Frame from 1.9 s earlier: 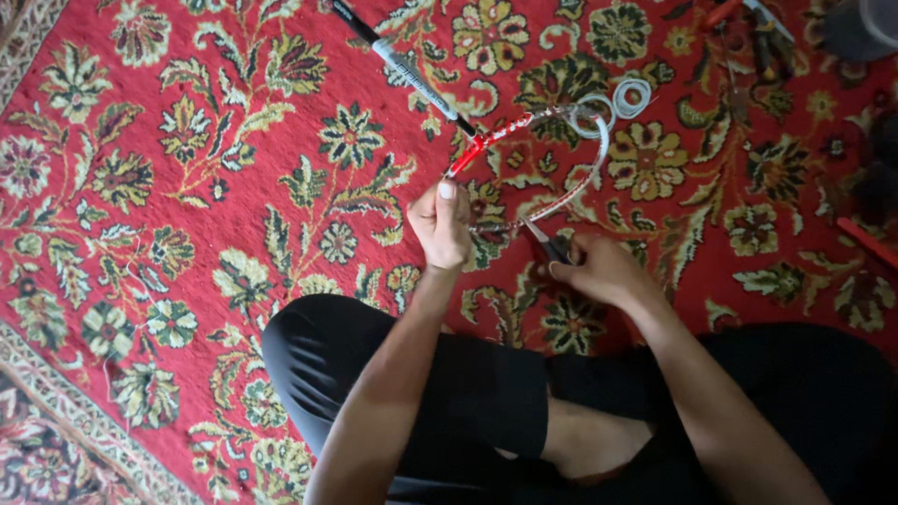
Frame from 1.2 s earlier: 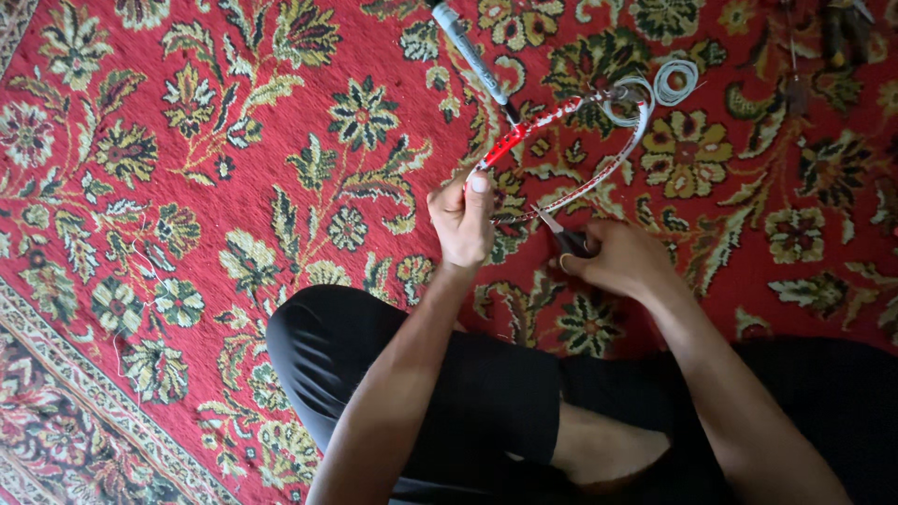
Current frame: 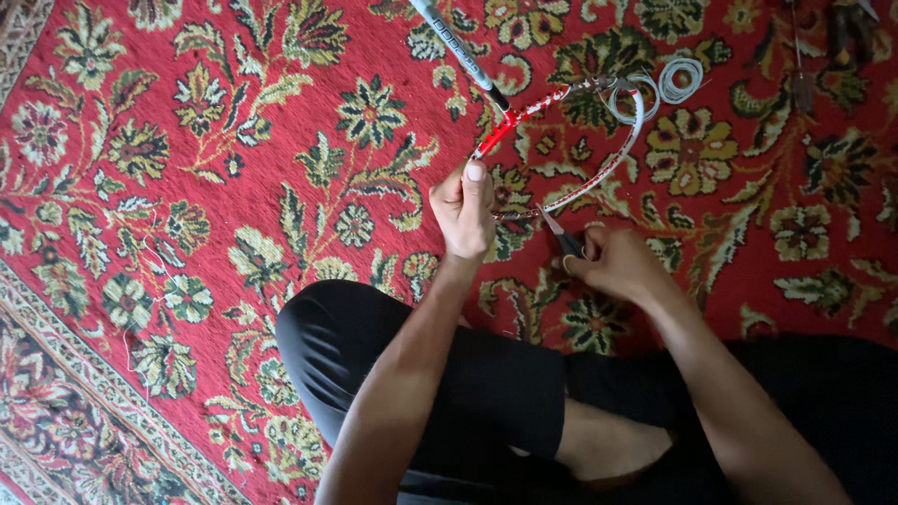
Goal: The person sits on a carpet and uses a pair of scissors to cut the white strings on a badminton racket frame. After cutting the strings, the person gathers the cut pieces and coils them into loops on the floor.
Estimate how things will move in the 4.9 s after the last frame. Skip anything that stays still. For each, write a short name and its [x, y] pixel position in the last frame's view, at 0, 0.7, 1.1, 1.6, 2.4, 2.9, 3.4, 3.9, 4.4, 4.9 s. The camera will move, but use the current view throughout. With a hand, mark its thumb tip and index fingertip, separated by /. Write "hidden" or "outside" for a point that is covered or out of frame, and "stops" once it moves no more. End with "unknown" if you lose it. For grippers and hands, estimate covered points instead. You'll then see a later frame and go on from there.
badminton racket with yellow grip: [483, 81] [493, 84] [506, 85] [490, 83] [484, 85] [471, 83] [486, 90] [488, 88] [465, 82] [477, 87]
black-handled scissors: [564, 240] [559, 241] [559, 241] [560, 239] [557, 245] [558, 243] [549, 243] [542, 243] stops
right hand: [569, 273]/[597, 269] [558, 272]/[585, 271] [548, 272]/[577, 268] [568, 271]/[591, 270] [559, 279]/[588, 277] [563, 273]/[588, 273] [557, 273]/[579, 270] [549, 272]/[571, 272] stops

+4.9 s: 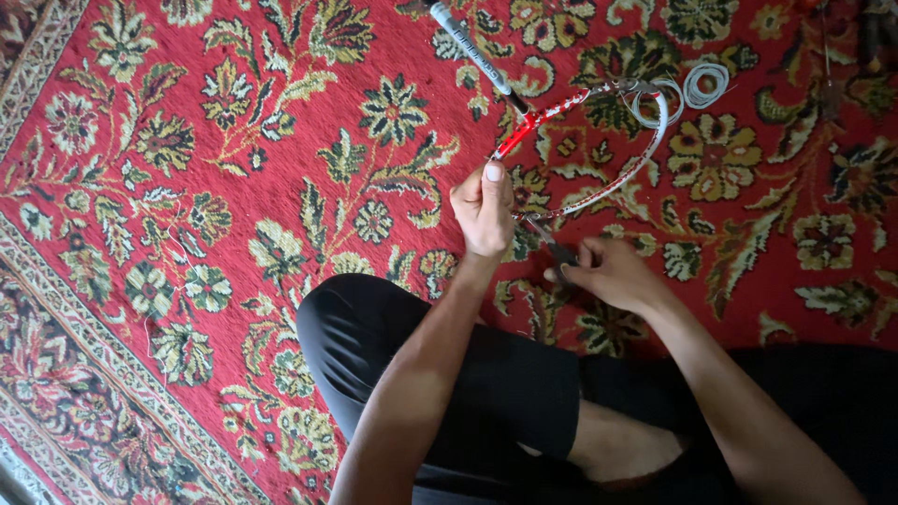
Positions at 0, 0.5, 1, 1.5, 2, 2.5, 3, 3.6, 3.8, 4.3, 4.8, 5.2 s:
badminton racket with yellow grip: [502, 87] [510, 91] [455, 79] [451, 114] [461, 169] stops
black-handled scissors: [554, 248] [553, 249] [681, 200] [753, 181] [695, 213] [632, 236] [634, 232] [620, 232] [625, 237] [620, 236] [606, 232] [600, 236]
left hand: [495, 163]/[508, 204] [498, 165]/[508, 202] [467, 160]/[493, 203] [536, 135]/[548, 124] [535, 149]/[545, 124] [566, 156]/[572, 131] [573, 162]/[578, 135] [572, 162]/[579, 138] [566, 160]/[574, 136] [569, 152]/[574, 128] stops
right hand: [567, 278]/[586, 279] [558, 276]/[579, 279] [638, 211]/[643, 223] [707, 173]/[773, 161] [700, 235]/[718, 244] [626, 265]/[652, 262] [631, 261]/[651, 261] [614, 259]/[635, 260] [624, 263]/[647, 259] [616, 264]/[643, 262] [601, 262]/[626, 261] [594, 264]/[623, 261]

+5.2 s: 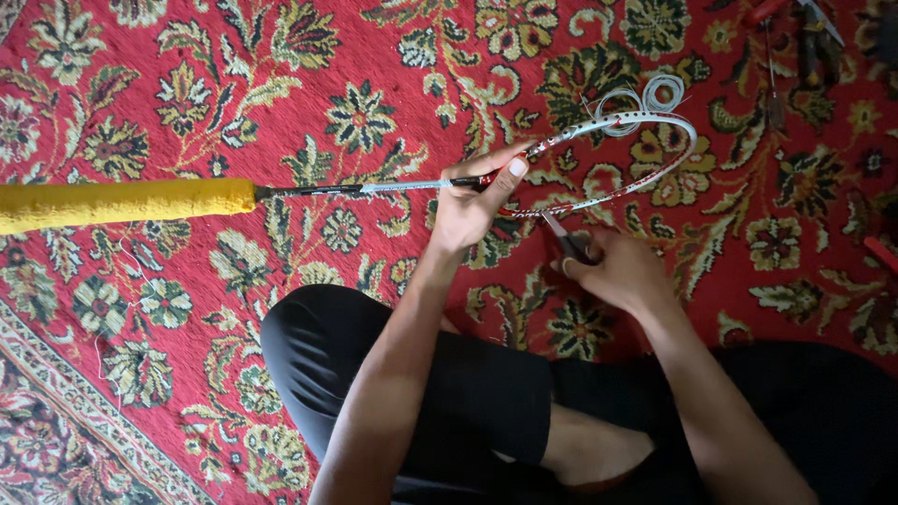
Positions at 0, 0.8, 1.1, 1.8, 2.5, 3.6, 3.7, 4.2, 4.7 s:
black-handled scissors: [567, 241] [563, 241] [560, 247] [549, 239] [549, 245] [542, 245] [551, 245] [546, 252] [558, 246]
right hand: [562, 269]/[590, 265] [564, 266]/[586, 268] [565, 278]/[590, 276] [554, 268]/[578, 268] [557, 272]/[574, 274] [551, 274]/[569, 279] [557, 271]/[575, 275] [551, 280]/[573, 281] [561, 271]/[579, 277]

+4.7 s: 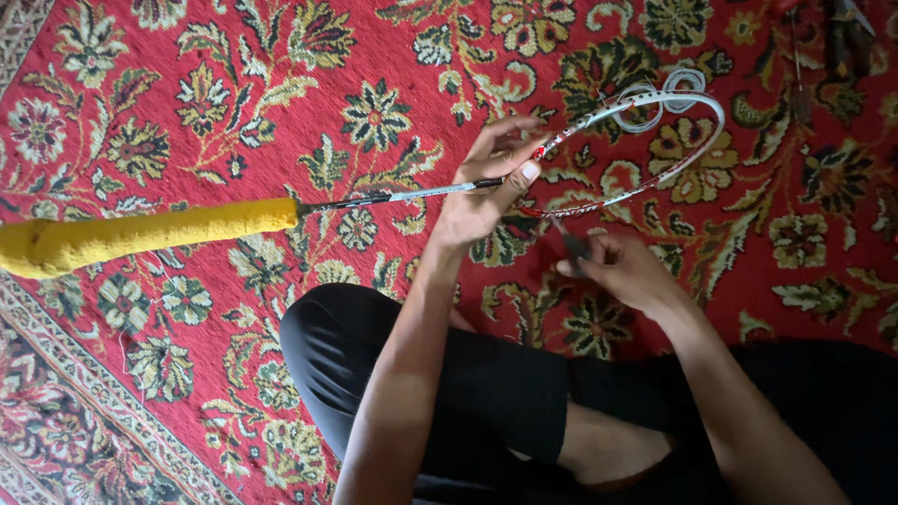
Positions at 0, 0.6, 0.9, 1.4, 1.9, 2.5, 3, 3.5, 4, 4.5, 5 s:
badminton racket with yellow grip: [453, 189] [459, 191] [463, 191] [462, 189] [465, 191] [467, 193] stops
right hand: [576, 269]/[594, 276] [575, 270]/[580, 276] [571, 263]/[579, 271] [573, 260]/[591, 271] [568, 260]/[585, 273] [554, 257]/[584, 270] [555, 256]/[585, 274] [559, 257]/[589, 273] [562, 258]/[592, 273] [561, 255]/[587, 272] [558, 251]/[589, 268]

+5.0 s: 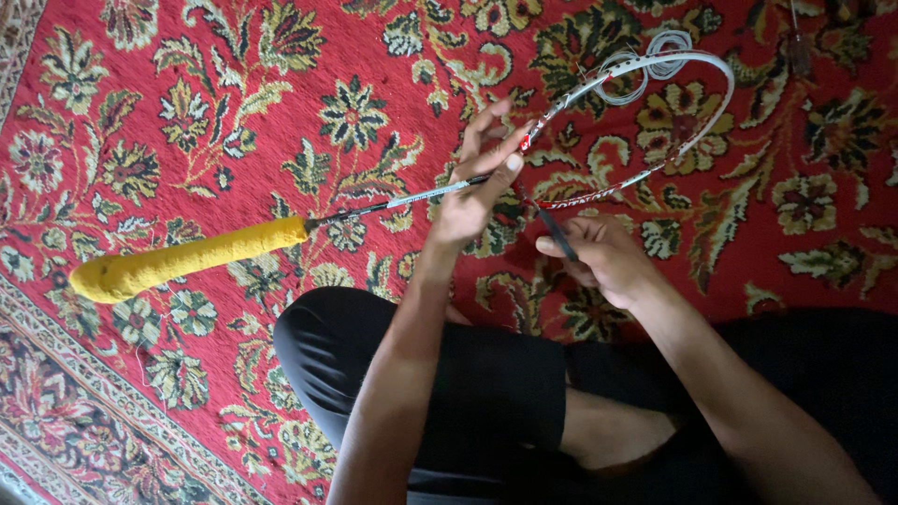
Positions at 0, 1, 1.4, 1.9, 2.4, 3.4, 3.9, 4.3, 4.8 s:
badminton racket with yellow grip: [449, 188] [454, 185] [456, 188] [457, 188] [459, 188] [485, 192] [472, 197] [471, 186] [469, 177]
black-handled scissors: [553, 227] [548, 223] [550, 226] [553, 225] [553, 220] [618, 225] [614, 284] [591, 245] [555, 228]
left hand: [519, 160]/[526, 126] [527, 161]/[533, 126] [526, 163]/[534, 127] [525, 160]/[535, 126] [528, 160]/[537, 126] [548, 166]/[539, 120] [531, 161]/[540, 167] [517, 159]/[529, 168] [517, 152]/[525, 164]
right hand: [543, 241]/[576, 255] [541, 232]/[563, 252] [541, 235]/[557, 254] [542, 233]/[562, 253] [536, 230]/[564, 251] [587, 248]/[613, 259] [628, 324]/[643, 322] [597, 282]/[616, 287] [557, 243]/[560, 259]

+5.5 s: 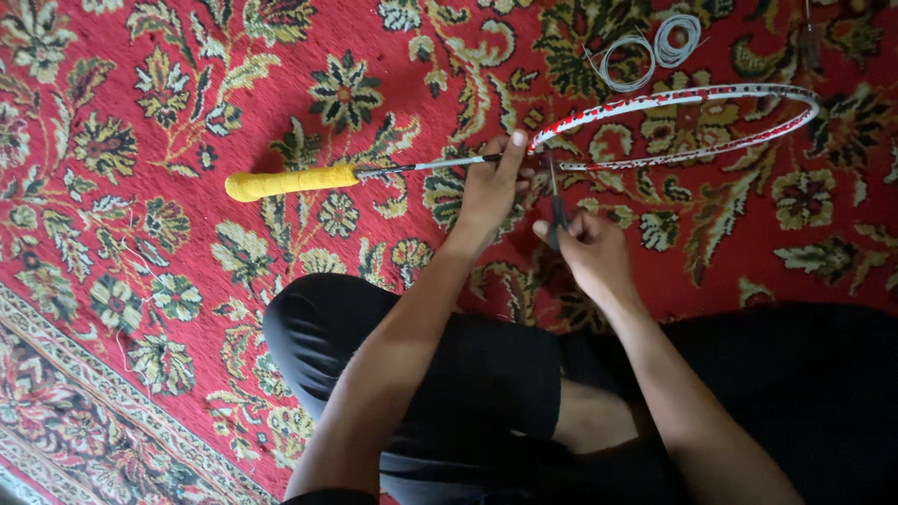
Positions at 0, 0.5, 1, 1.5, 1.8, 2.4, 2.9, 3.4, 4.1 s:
badminton racket with yellow grip: [467, 160] [469, 161] [470, 160] [472, 158] [468, 161] [459, 156] [434, 151] [445, 161] [445, 159]
black-handled scissors: [557, 210] [548, 206] [560, 214] [556, 204] [557, 215] [582, 249] [680, 253] [599, 223] [552, 205]
left hand: [520, 136]/[527, 152] [523, 136]/[530, 152] [523, 134]/[528, 154] [524, 133]/[531, 153] [523, 134]/[529, 153] [507, 125]/[523, 154] [477, 118]/[511, 143] [499, 126]/[509, 142] [501, 120]/[517, 142]
right hand: [557, 232]/[564, 245] [543, 226]/[557, 239] [556, 238]/[565, 249] [554, 227]/[567, 239] [554, 240]/[569, 251] [577, 274]/[593, 272] [683, 287]/[694, 274] [590, 261]/[616, 254] [537, 231]/[565, 234]

